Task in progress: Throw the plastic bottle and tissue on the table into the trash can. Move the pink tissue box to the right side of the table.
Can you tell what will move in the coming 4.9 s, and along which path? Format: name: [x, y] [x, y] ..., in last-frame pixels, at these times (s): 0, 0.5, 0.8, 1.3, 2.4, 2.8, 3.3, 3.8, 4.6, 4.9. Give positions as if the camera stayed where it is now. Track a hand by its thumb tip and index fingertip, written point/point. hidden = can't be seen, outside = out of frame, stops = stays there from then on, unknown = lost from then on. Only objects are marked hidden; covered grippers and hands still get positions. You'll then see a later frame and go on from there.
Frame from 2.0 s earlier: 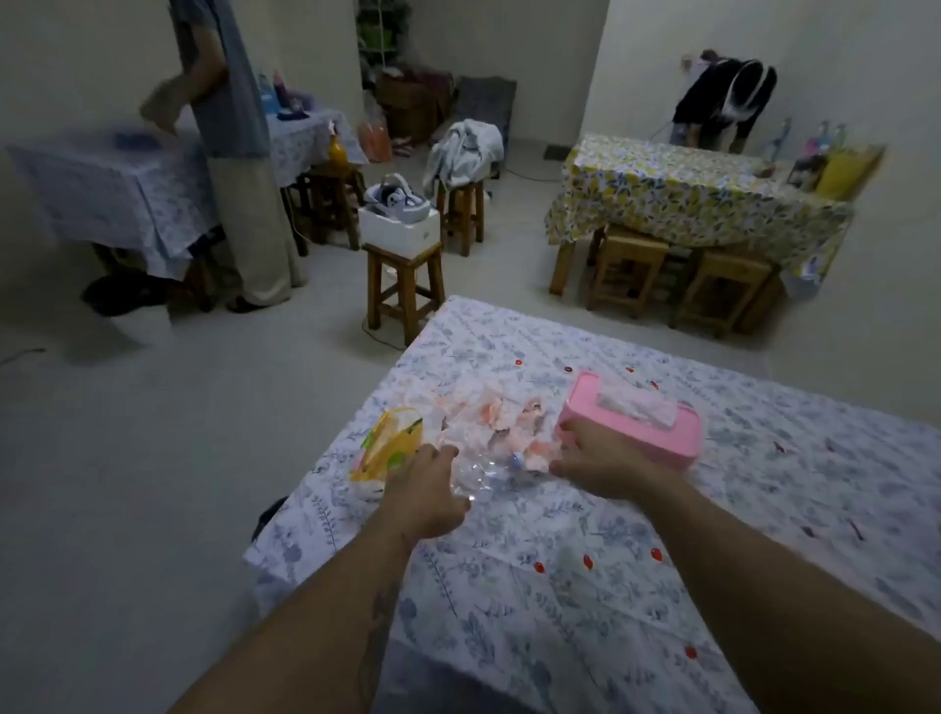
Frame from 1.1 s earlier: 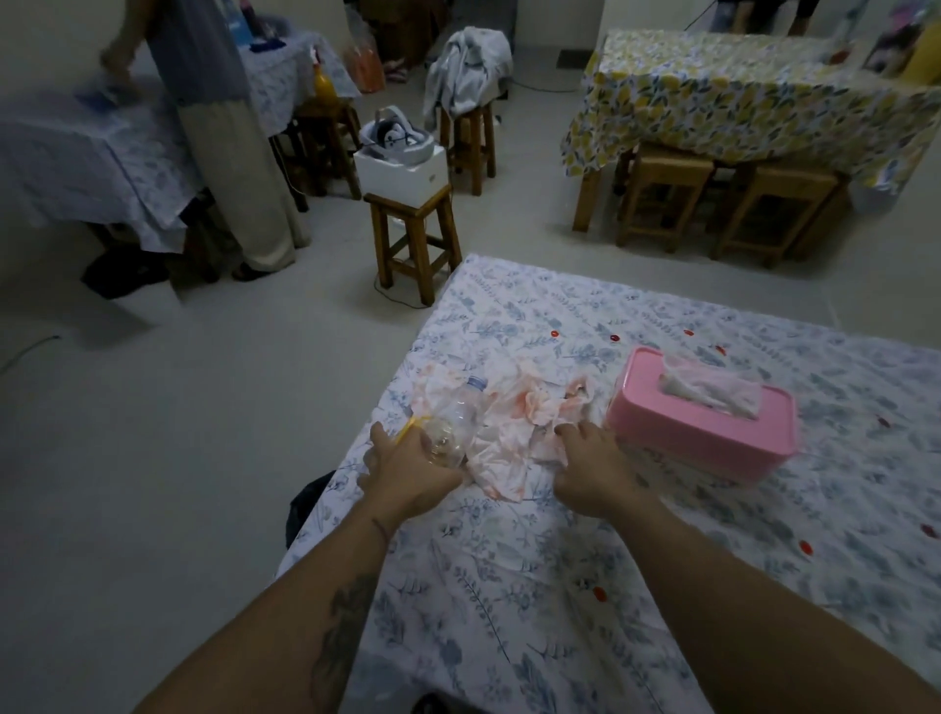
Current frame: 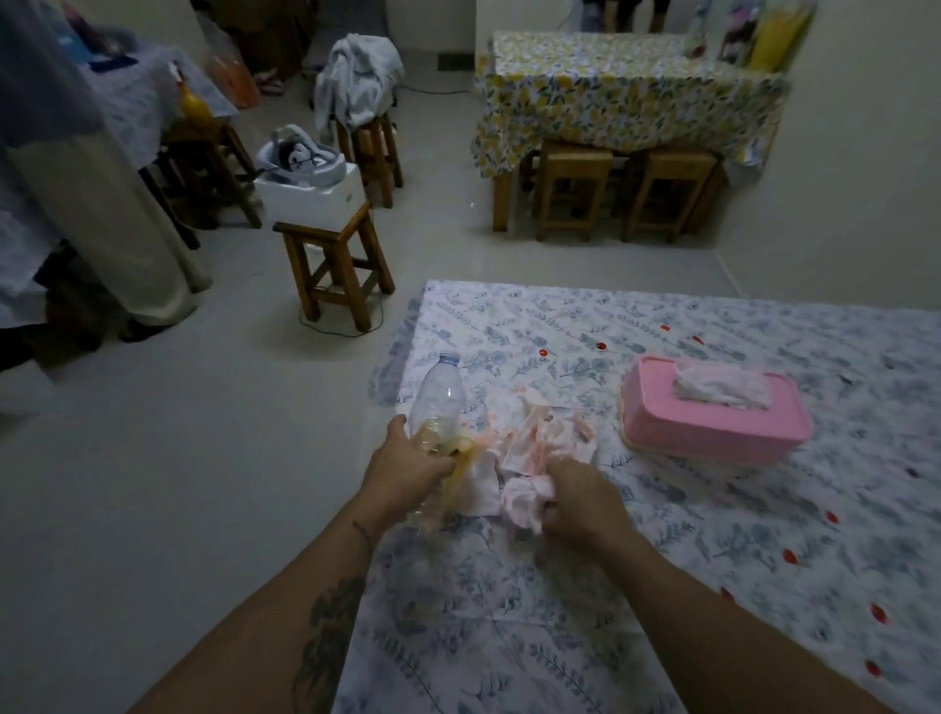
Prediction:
clear plastic bottle: [437, 409] [476, 420] [470, 414] [311, 406] [313, 611] [337, 600] [337, 600] hidden hidden hidden
crumpled stained tissues: [529, 453] [519, 449] [513, 462] [447, 411] [355, 602] [338, 623] [338, 623] hidden hidden hidden
yellow snack wrapper: [453, 471] [459, 489] [462, 487] [340, 443] hidden hidden hidden hidden hidden hidden
left hand: [462, 458]/[419, 423] [488, 460]/[456, 438] [483, 460]/[456, 439] [342, 430]/[313, 416] [315, 577]/[306, 602] [254, 545]/[260, 545] [240, 479]/[251, 466] [462, 504]/[461, 478] [657, 391]/[633, 371] [671, 386]/[646, 365]
right hand: [541, 505]/[548, 485] [504, 455]/[508, 409] [516, 475]/[528, 458] [434, 400]/[426, 415] [335, 572]/[355, 553] [312, 553]/[329, 532] [303, 506]/[318, 478] [586, 571]/[593, 522] [820, 482]/[832, 451] [800, 470]/[817, 444]

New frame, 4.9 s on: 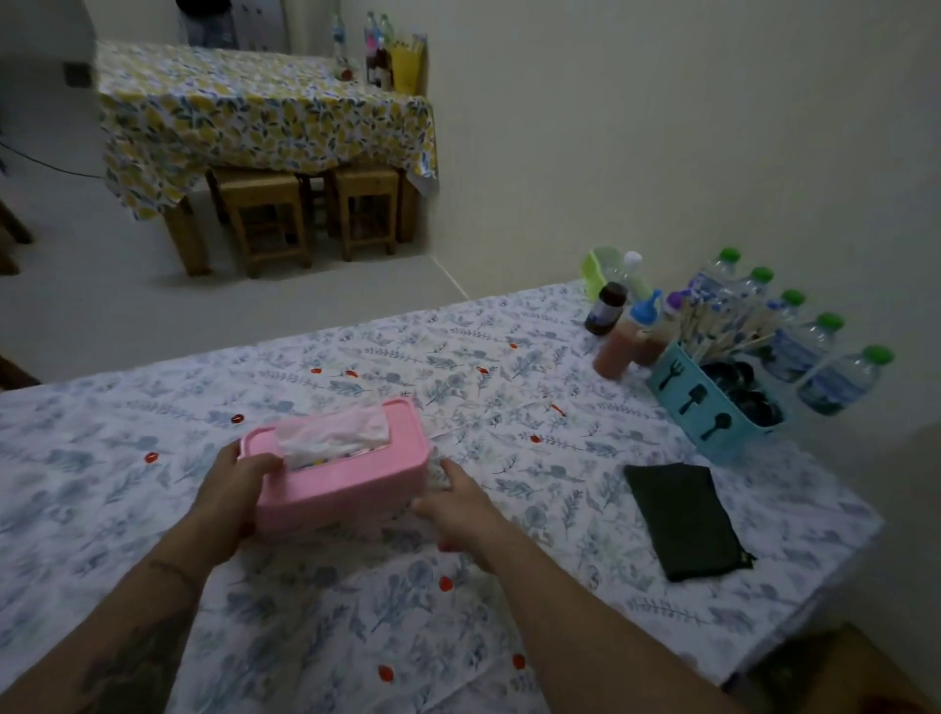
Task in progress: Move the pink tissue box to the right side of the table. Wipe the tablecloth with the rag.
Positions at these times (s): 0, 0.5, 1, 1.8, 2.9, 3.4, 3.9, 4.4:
pink tissue box: [338, 468] [471, 445] [596, 442] [624, 426] [634, 425] stops
dark green rag: [687, 520] [687, 520] [684, 524] [717, 522] [527, 647] [552, 582] [393, 667] [537, 521]
left hand: [279, 460]/[261, 438] [444, 471]/[415, 441] [598, 462]/[564, 451] [636, 455]/[599, 448] outside/[192, 684] outside/[185, 688] stops
right hand: [415, 503]/[442, 459] [534, 451]/[545, 415] [665, 513]/[663, 459] [706, 534]/[688, 486] [515, 705]/[493, 623] [525, 592]/[528, 534] outside/[346, 648] [514, 529]/[509, 487]

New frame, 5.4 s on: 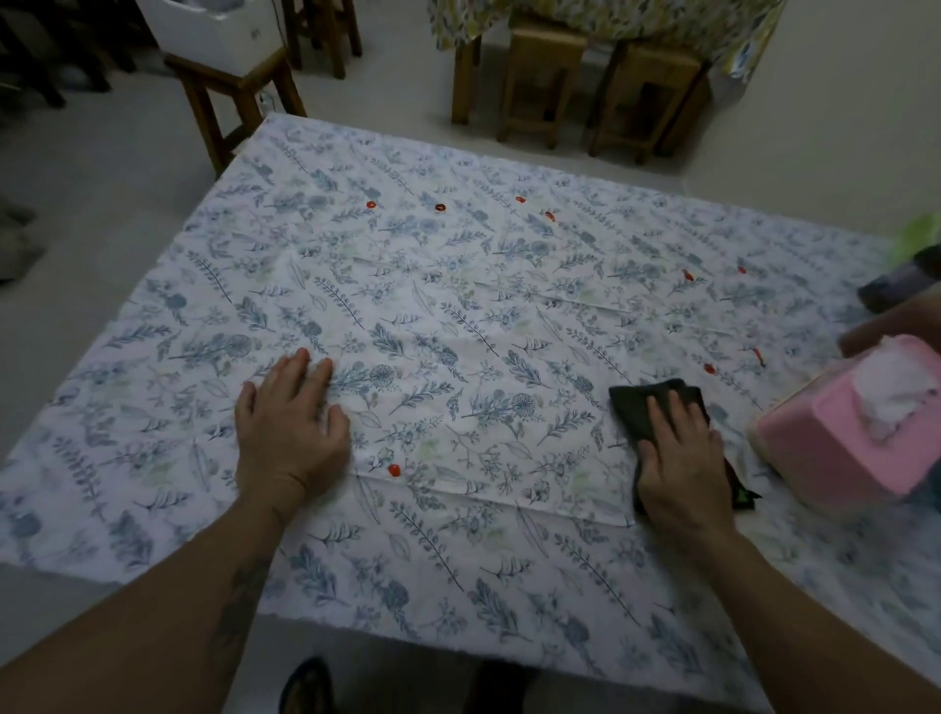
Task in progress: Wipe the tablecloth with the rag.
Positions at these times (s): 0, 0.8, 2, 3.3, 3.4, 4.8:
dark green rag: [673, 442] [508, 492] [556, 562] [229, 438] [207, 413] [418, 262]
left hand: [336, 406]/[323, 360] [265, 470]/[279, 422] [179, 449]/[200, 413] [71, 442]/[85, 397] [70, 440]/[87, 396] [199, 280]/[177, 254]
right hand: [643, 439]/[653, 402] [470, 473]/[506, 427] [508, 550]/[549, 500] [183, 474]/[205, 411] [156, 450]/[174, 395] [388, 266]/[397, 232]

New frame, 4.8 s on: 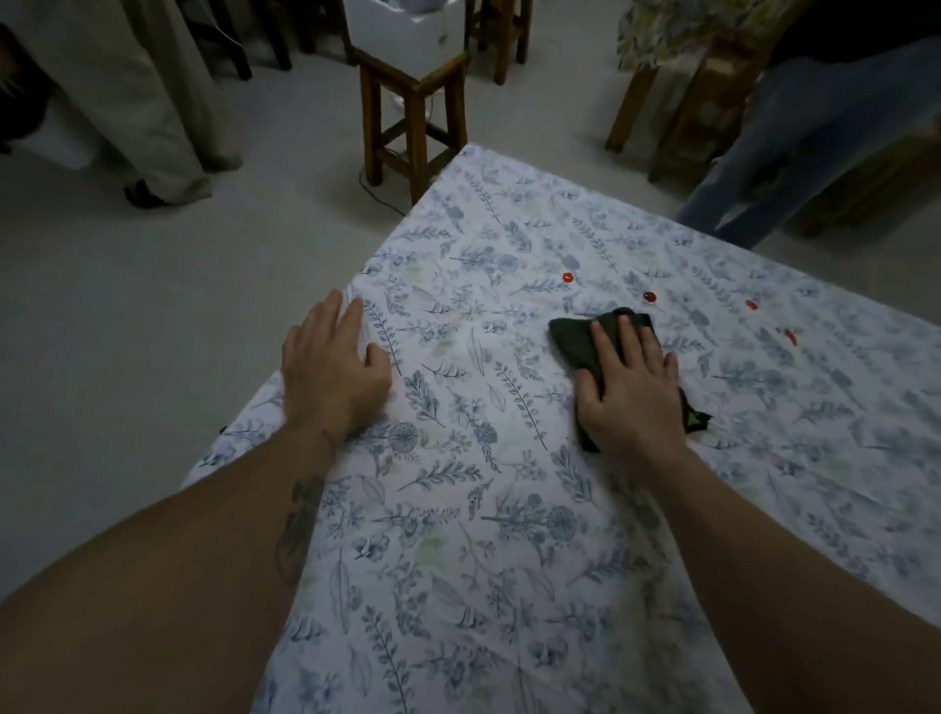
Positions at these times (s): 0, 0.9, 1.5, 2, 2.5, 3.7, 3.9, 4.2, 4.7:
dark green rag: [620, 371] [600, 279] [460, 294] [561, 262] [514, 276] [721, 304] [689, 339] [601, 350] [816, 338]
left hand: [373, 344]/[354, 301] [377, 346]/[357, 299] [378, 346]/[354, 300] [377, 345]/[355, 296] [434, 242]/[425, 224] [444, 249]/[423, 223] [447, 248]/[424, 227] [520, 247]/[505, 220] [548, 259]/[524, 224]
right hand: [583, 369]/[598, 323] [568, 271]/[576, 237] [425, 320]/[421, 281] [527, 259]/[534, 226] [474, 296]/[475, 258] [683, 291]/[710, 264] [648, 328]/[675, 298] [551, 353]/[574, 308] [775, 317]/[805, 293]

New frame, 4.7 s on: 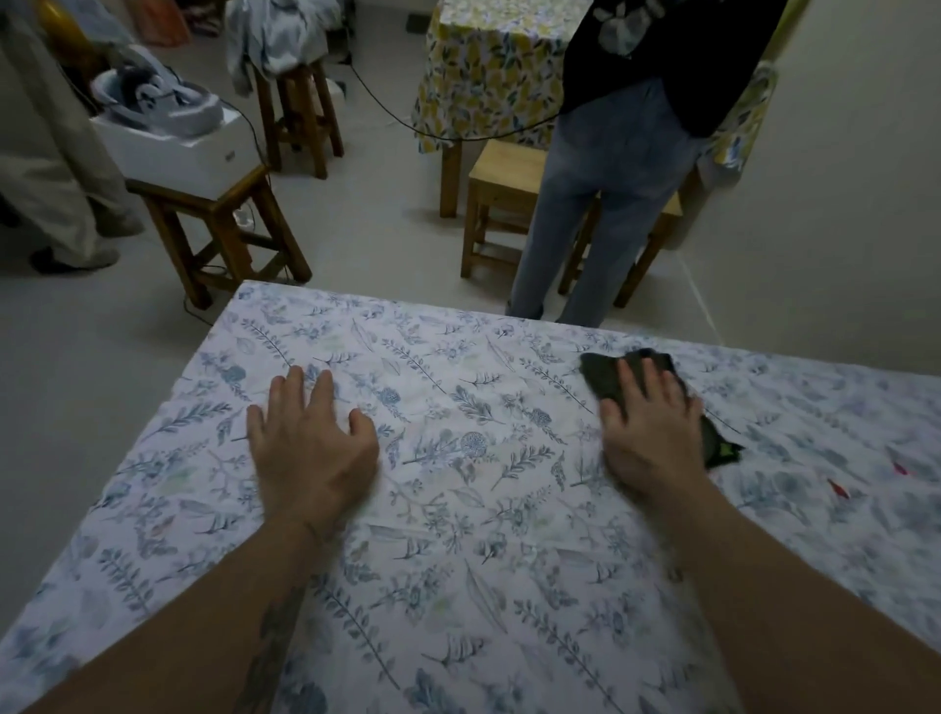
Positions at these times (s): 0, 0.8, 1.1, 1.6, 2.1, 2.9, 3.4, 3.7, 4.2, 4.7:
dark green rag: [651, 406] [475, 365] [687, 374] [515, 433] [740, 643] [839, 673] [595, 692] [769, 645] outside [843, 522]
left hand: [355, 408]/[321, 369] [355, 410]/[322, 371] [356, 411]/[322, 374] [360, 414]/[325, 375] [350, 467]/[338, 414] [391, 554]/[378, 477] [391, 558]/[377, 478] [394, 559]/[380, 481] [509, 527]/[484, 483] [644, 487]/[603, 429]
right hand: [608, 397]/[627, 360] [433, 382]/[436, 339] [643, 365]/[656, 337] [463, 446]/[473, 393] [680, 630]/[710, 563] [772, 626]/[820, 585] [519, 699]/[550, 597] [706, 610]/[733, 549] outside/[759, 679] [792, 509]/[794, 454]

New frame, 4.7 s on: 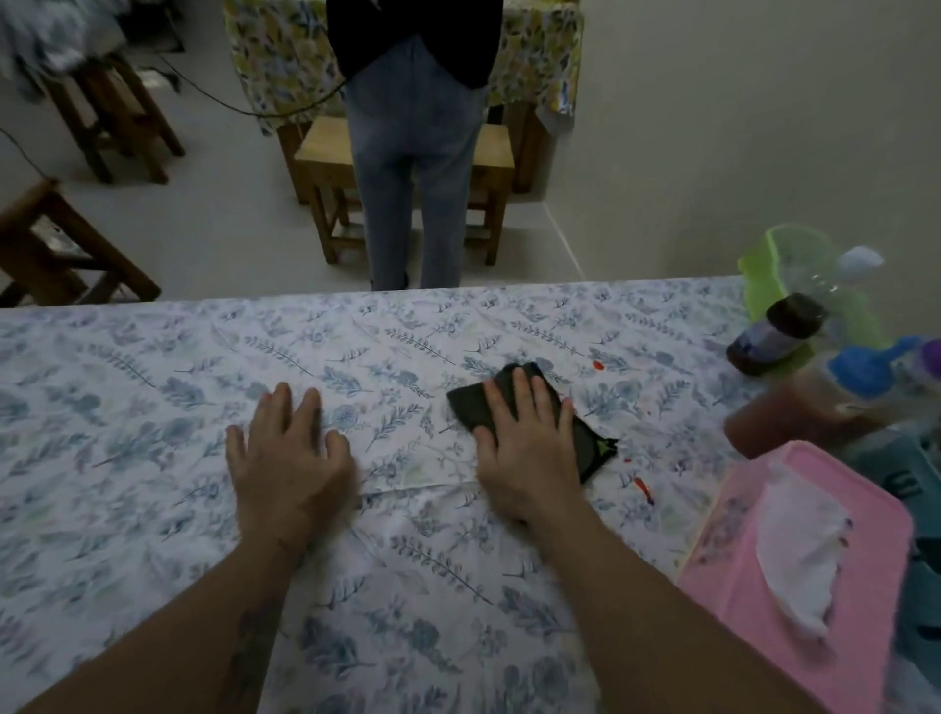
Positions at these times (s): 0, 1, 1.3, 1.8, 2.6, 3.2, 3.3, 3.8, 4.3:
dark green rag: [526, 423] [624, 362] [521, 379] [555, 316] [567, 409] [483, 589] [461, 597] [564, 651] [537, 606]
left hand: [334, 432]/[311, 387] [331, 428]/[308, 389] [334, 429]/[307, 387] [335, 431]/[309, 386] [341, 434]/[315, 394] [326, 472]/[307, 409] [292, 497]/[283, 435] [257, 601]/[257, 513] [261, 603]/[261, 517]
right hand: [480, 421]/[492, 373] [587, 350]/[600, 319] [476, 383]/[479, 342] [517, 306]/[531, 281] [532, 404]/[546, 362] [427, 589]/[456, 517] [404, 614]/[432, 536] [500, 631]/[549, 562] [474, 582]/[533, 527]

